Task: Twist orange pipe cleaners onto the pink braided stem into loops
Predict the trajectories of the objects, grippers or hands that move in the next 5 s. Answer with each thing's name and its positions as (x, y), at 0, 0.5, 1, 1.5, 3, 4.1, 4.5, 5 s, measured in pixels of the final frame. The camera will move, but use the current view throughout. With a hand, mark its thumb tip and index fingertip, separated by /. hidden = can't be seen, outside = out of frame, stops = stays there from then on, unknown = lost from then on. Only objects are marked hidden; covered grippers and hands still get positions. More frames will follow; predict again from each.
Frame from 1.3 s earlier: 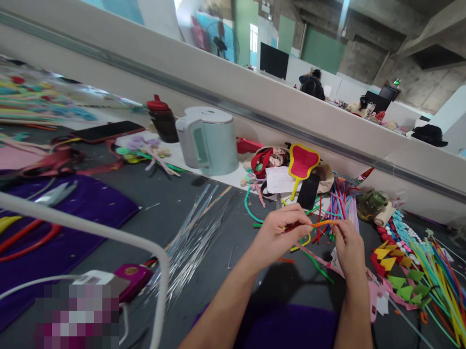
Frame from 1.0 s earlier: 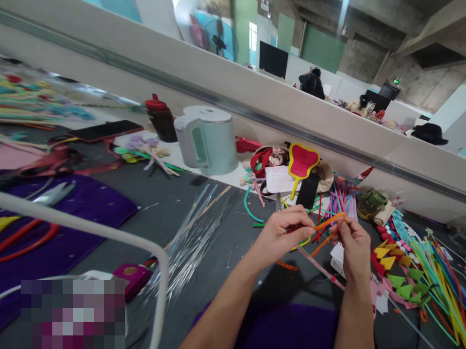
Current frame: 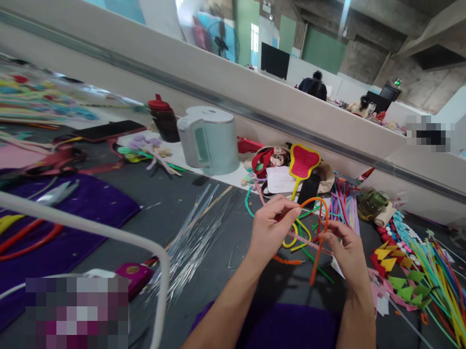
orange pipe cleaners on pink braided stem: (313, 201) (309, 195) (292, 210) (304, 220) (322, 224) (323, 224) (325, 215) (325, 232)
left hand: (301, 210)/(302, 214) (296, 206)/(296, 209) (286, 201)/(283, 207) (296, 207)/(296, 209) (318, 233)/(318, 232) (319, 227)/(319, 233) (318, 225)/(318, 232) (319, 231)/(326, 235)
right hand: (325, 234)/(321, 227) (319, 230)/(319, 215) (285, 254)/(274, 238) (331, 261)/(320, 253) (325, 226)/(322, 229) (329, 225)/(329, 223) (327, 232)/(317, 224) (329, 234)/(325, 242)

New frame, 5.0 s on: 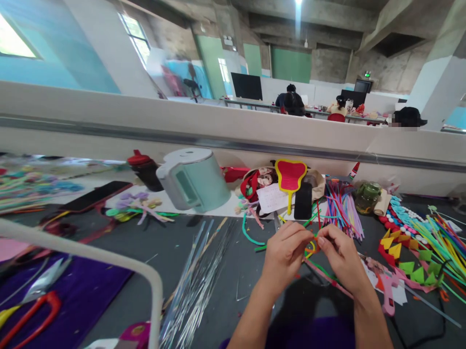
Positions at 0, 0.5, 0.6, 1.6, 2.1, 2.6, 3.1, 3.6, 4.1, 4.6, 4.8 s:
orange pipe cleaners on pink braided stem: (315, 238) (316, 221) (314, 213) (343, 201) (348, 201) (315, 214) (313, 217) (324, 224) (329, 241) (329, 258) (314, 258)
left hand: (309, 240)/(317, 241) (302, 232)/(305, 221) (309, 236)/(313, 229) (359, 288)/(366, 290) (320, 242)/(319, 244) (303, 226)/(304, 216) (303, 229)/(309, 218) (307, 237)/(318, 226) (299, 244)/(310, 240) (315, 254)/(324, 289) (313, 237)/(331, 253)
right hand: (320, 239)/(318, 248) (325, 227)/(321, 233) (330, 225)/(326, 229) (370, 217)/(368, 225) (374, 216)/(372, 220) (341, 222)/(337, 220) (344, 234)/(341, 224) (357, 224)/(358, 236) (373, 238)/(368, 238) (357, 259)/(358, 259) (330, 271)/(318, 274)

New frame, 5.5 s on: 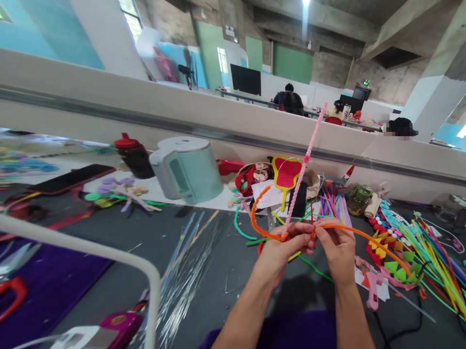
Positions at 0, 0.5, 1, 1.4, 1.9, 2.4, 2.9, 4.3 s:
orange pipe cleaners on pink braided stem: (287, 231) (285, 228) (294, 231) (293, 228) (298, 235) (287, 229) (276, 229) (290, 230)
left hand: (314, 238)/(314, 231) (315, 233)/(312, 236) (322, 237)/(318, 244) (317, 244)/(313, 247) (317, 257)/(315, 259) (317, 238)/(313, 243) (308, 226)/(304, 230) (312, 236)/(309, 244)
right hand: (319, 229)/(316, 229) (314, 229)/(314, 229) (316, 226)/(317, 221) (322, 231)/(319, 230) (323, 240)/(322, 243) (326, 225)/(326, 224) (314, 225)/(316, 226) (312, 224)/(314, 224)

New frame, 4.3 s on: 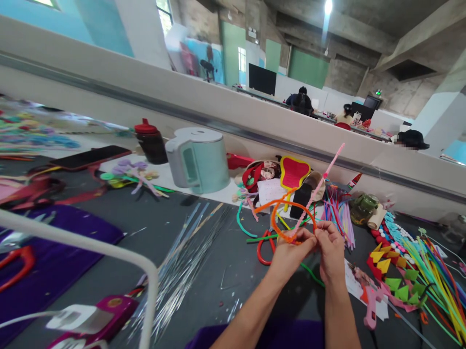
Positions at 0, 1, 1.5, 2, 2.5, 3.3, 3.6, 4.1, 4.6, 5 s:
orange pipe cleaners on pink braided stem: (294, 233) (294, 232) (285, 227) (283, 230) (292, 231) (289, 229) (287, 228) (286, 227) (291, 231) (292, 230)
left hand: (316, 241)/(312, 249) (323, 243)/(320, 249) (315, 235)/(312, 237) (312, 234)/(309, 239) (318, 238)/(315, 246) (314, 237)/(312, 243) (310, 237)/(309, 242) (309, 237)/(308, 243) (315, 243)/(313, 249) (320, 245)/(316, 250)
right hand: (317, 229)/(318, 229) (323, 229)/(324, 228) (324, 230)/(325, 228) (318, 232)/(322, 229) (322, 234)/(327, 232) (321, 235)/(322, 248) (317, 239)/(319, 250) (312, 243)/(314, 253) (322, 234)/(322, 246) (330, 233)/(327, 230)

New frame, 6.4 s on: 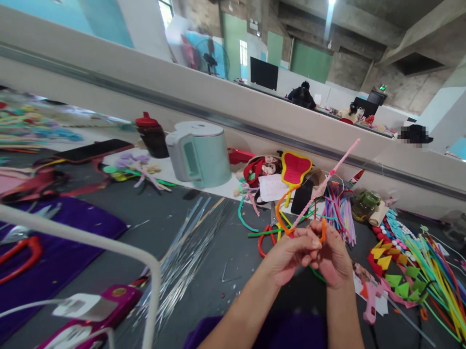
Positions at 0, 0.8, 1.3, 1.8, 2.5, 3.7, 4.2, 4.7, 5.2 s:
orange pipe cleaners on pink braided stem: (294, 227) (282, 226) (286, 227) (302, 237) (291, 227) (296, 232) (307, 243) (300, 231) (297, 230)
left hand: (319, 246)/(316, 248) (313, 229)/(310, 233) (316, 233)/(314, 239) (321, 240)/(319, 248) (320, 242)/(315, 244) (322, 241)/(320, 249) (323, 244)/(326, 253) (326, 245)/(325, 252) (322, 248)/(318, 250)
right hand: (325, 228)/(314, 229) (322, 228)/(321, 232) (321, 228)/(322, 227) (323, 226)/(325, 220) (330, 227)/(329, 234) (327, 234)/(330, 225) (326, 227)/(328, 219) (328, 231)/(331, 229) (336, 226)/(332, 231)

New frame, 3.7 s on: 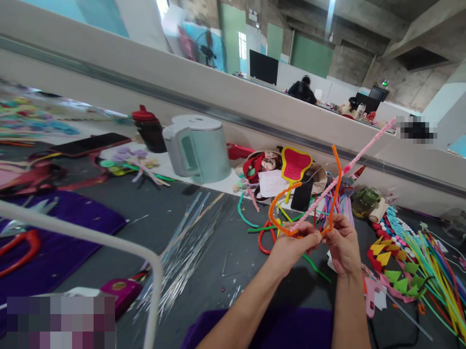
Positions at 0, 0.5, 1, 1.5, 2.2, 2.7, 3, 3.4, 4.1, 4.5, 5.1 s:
orange pipe cleaners on pink braided stem: (296, 228) (307, 240) (300, 227) (297, 226) (301, 230) (297, 227) (294, 225) (295, 224) (286, 222) (290, 224) (290, 224)
left hand: (322, 238)/(320, 245) (324, 240)/(326, 249) (326, 242)/(325, 248) (322, 245)/(318, 246) (325, 259)/(321, 257) (320, 254)/(317, 255) (318, 246)/(314, 247) (314, 247)/(314, 248) (317, 234)/(313, 239) (316, 229)/(314, 238) (317, 236)/(313, 242)
right hand: (328, 230)/(330, 221) (326, 223)/(328, 216) (328, 227)/(331, 226) (337, 223)/(333, 227) (321, 225)/(320, 222) (345, 218)/(347, 217) (335, 220)/(333, 214) (327, 224)/(323, 221) (322, 227)/(325, 224) (321, 222)/(323, 224) (327, 231)/(328, 230)

